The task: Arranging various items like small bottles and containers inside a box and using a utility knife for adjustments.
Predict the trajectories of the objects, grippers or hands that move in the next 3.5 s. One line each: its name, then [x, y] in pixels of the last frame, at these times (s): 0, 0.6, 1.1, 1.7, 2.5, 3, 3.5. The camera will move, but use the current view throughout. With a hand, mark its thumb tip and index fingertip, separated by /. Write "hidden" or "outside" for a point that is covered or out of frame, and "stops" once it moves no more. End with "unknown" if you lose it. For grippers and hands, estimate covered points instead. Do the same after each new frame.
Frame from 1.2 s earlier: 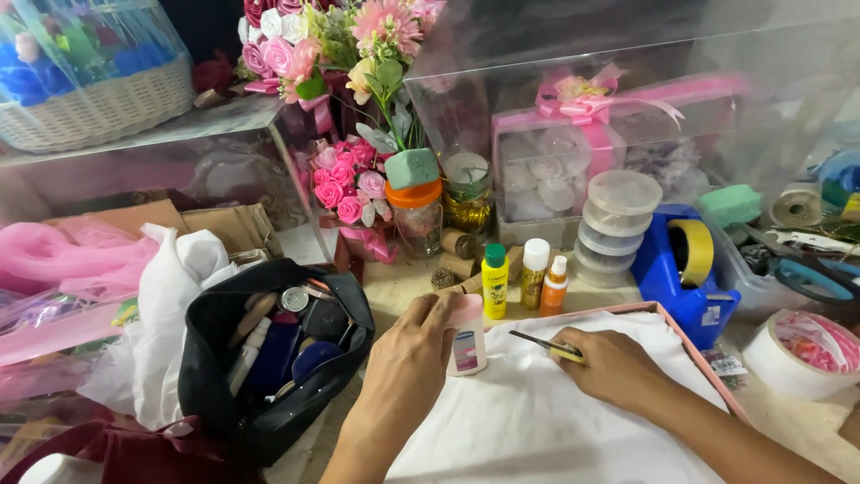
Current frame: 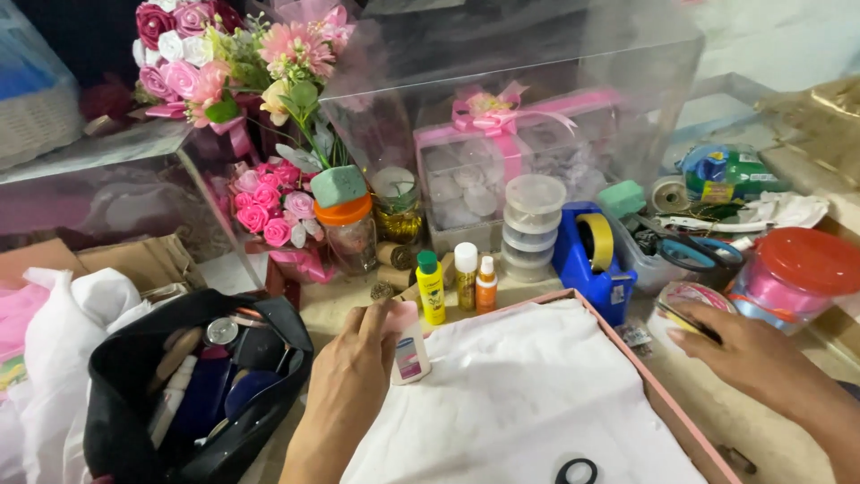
small lotion bottle with pink cap: [407, 344] [400, 346] [350, 308] [375, 310] [362, 307] stops
yellow and black utility knife: [687, 321] hidden hidden [692, 398] stops
left hand: [391, 337]/[393, 304] [386, 339]/[383, 313] [336, 314]/[330, 288] [361, 322]/[364, 284] [375, 348]/[386, 325] [406, 366]/[393, 370] [404, 363]/[386, 368]
right hand: [670, 334]/[670, 310] [684, 361]/[667, 340] [576, 372]/[553, 354] [577, 461]/[553, 422] [433, 349]/[434, 350] [458, 365]/[447, 347] [579, 477]/[569, 465]

